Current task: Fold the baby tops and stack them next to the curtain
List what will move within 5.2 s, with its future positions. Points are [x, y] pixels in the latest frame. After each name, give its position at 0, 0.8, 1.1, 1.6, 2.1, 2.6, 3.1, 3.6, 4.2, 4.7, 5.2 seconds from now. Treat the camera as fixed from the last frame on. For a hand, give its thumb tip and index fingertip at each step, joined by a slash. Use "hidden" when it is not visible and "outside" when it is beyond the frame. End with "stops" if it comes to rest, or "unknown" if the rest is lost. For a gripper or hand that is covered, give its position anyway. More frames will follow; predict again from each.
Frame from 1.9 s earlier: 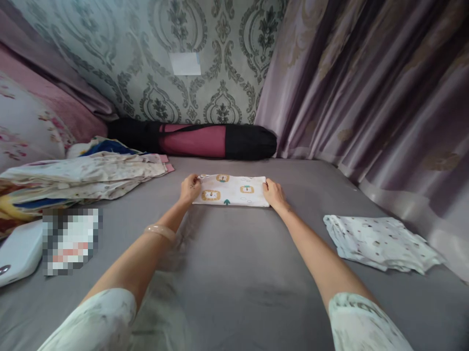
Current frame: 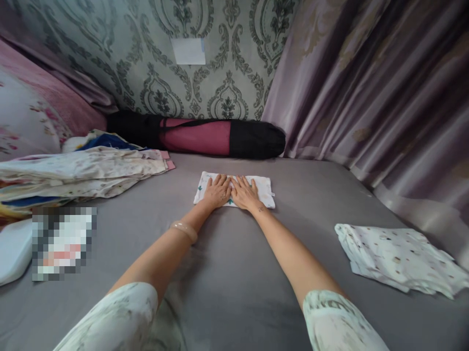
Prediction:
left hand: [230, 188]/[230, 179] [222, 187]/[221, 177] [223, 186]/[221, 177] [213, 184]/[210, 177] [213, 185]/[209, 178] [209, 193]/[206, 184] [208, 192]/[206, 184] [206, 192]/[206, 186] [205, 191]/[205, 186] [189, 186]/[194, 180] [188, 187]/[193, 180]
right hand: [233, 189]/[231, 179] [240, 188]/[239, 179] [240, 188]/[239, 179] [253, 185]/[258, 178] [253, 186]/[259, 179] [244, 188]/[246, 179] [244, 188]/[246, 180] [223, 187]/[227, 178] [217, 185]/[221, 176] [213, 185]/[217, 177] [204, 185]/[209, 176]

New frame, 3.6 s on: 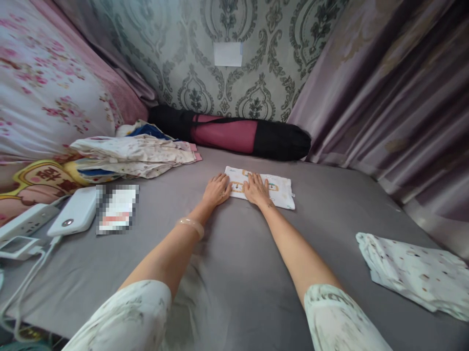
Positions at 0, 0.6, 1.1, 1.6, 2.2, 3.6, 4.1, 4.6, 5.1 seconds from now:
left hand: [230, 184]/[230, 179] [229, 183]/[229, 179] [215, 177]/[219, 172] [214, 177]/[218, 172] [214, 173]/[219, 173] [233, 187]/[233, 179] [233, 187]/[233, 179] unknown
right hand: [246, 182]/[249, 174] [241, 180]/[244, 172] [236, 178]/[240, 172] [228, 178]/[232, 171] [222, 175]/[226, 167] [237, 180]/[239, 172] [252, 182]/[255, 175] [258, 181]/[260, 174] [273, 185]/[278, 179]

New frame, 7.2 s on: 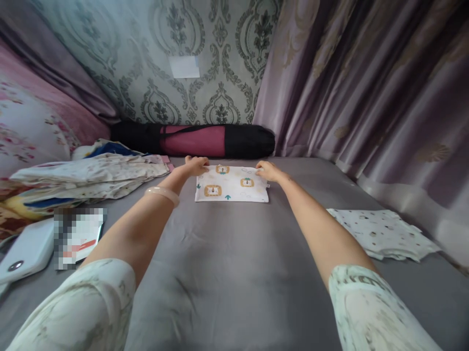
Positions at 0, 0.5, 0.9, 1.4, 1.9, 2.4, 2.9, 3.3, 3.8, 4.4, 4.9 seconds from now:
white baby top with lion print: [232, 184] [229, 177] [229, 198] [229, 204] stops
left hand: [206, 170]/[208, 168] [195, 167]/[201, 164] [189, 201]/[202, 198] [185, 222]/[203, 214] [209, 203]/[211, 203] [227, 200]/[226, 192] [227, 201]/[227, 194] [217, 197]/[214, 191] [219, 195]/[215, 190] [227, 200]/[223, 192] [226, 199]/[209, 189]
right hand: [257, 173]/[255, 169] [265, 171]/[257, 168] [267, 202]/[256, 200] [269, 216]/[254, 212] [253, 204]/[248, 205] [233, 198]/[233, 189] [233, 199]/[232, 191] [221, 198]/[222, 189] [224, 197]/[224, 188] [231, 200]/[230, 191] [236, 195]/[240, 185]

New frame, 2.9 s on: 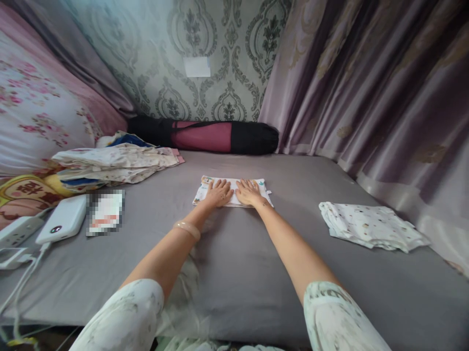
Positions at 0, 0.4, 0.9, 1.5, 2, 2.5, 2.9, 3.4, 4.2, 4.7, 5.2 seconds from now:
left hand: [231, 190]/[231, 185] [223, 186]/[219, 181] [224, 185]/[220, 180] [231, 189]/[227, 182] [230, 189]/[215, 179] [224, 187]/[218, 186] [219, 189]/[217, 182] [217, 186]/[210, 180] [228, 190]/[225, 183] [229, 187]/[226, 180] [228, 190]/[224, 183]
right hand: [237, 189]/[236, 182] [226, 187]/[227, 180] [229, 186]/[229, 179] [235, 190]/[234, 182] [240, 185]/[243, 177] [242, 187]/[241, 182] [246, 188]/[242, 183] [249, 186]/[254, 181] [240, 187]/[241, 182] [237, 184]/[239, 178] unknown

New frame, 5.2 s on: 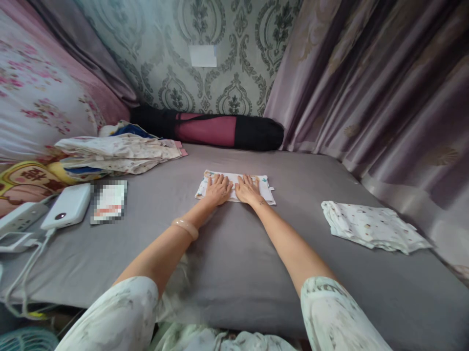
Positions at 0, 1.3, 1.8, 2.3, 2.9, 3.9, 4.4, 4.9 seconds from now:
left hand: [231, 184]/[227, 178] [202, 183]/[205, 176] [203, 178]/[205, 175] [211, 185]/[212, 177] [215, 189]/[213, 180] [214, 189]/[211, 180] [214, 189]/[212, 180] [211, 185]/[208, 175]

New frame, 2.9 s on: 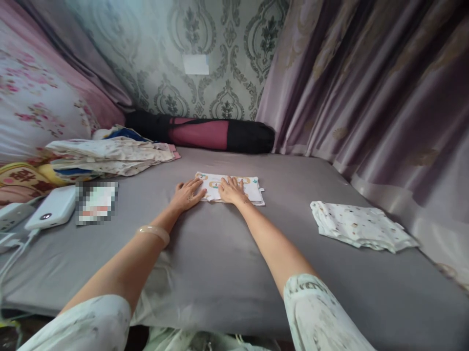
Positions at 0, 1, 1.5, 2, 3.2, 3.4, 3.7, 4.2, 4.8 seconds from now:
white baby top with lion print: [227, 189] [227, 189] [227, 189] [227, 188] [221, 189] [231, 185] [275, 187] [363, 209] [375, 219]
left hand: [205, 190]/[204, 181] [204, 190]/[202, 181] [204, 190]/[203, 181] [201, 186]/[199, 176] [200, 180]/[194, 180] [213, 170]/[207, 169] [253, 172]/[249, 172] [334, 193]/[322, 196] [338, 210]/[326, 212]
right hand: [219, 185]/[222, 179] [233, 184]/[235, 178] [244, 184]/[248, 179] [258, 178]/[256, 174] [255, 190]/[256, 189] [264, 188]/[265, 188] [308, 186]/[316, 189] [407, 209]/[418, 210] [416, 219]/[424, 221]

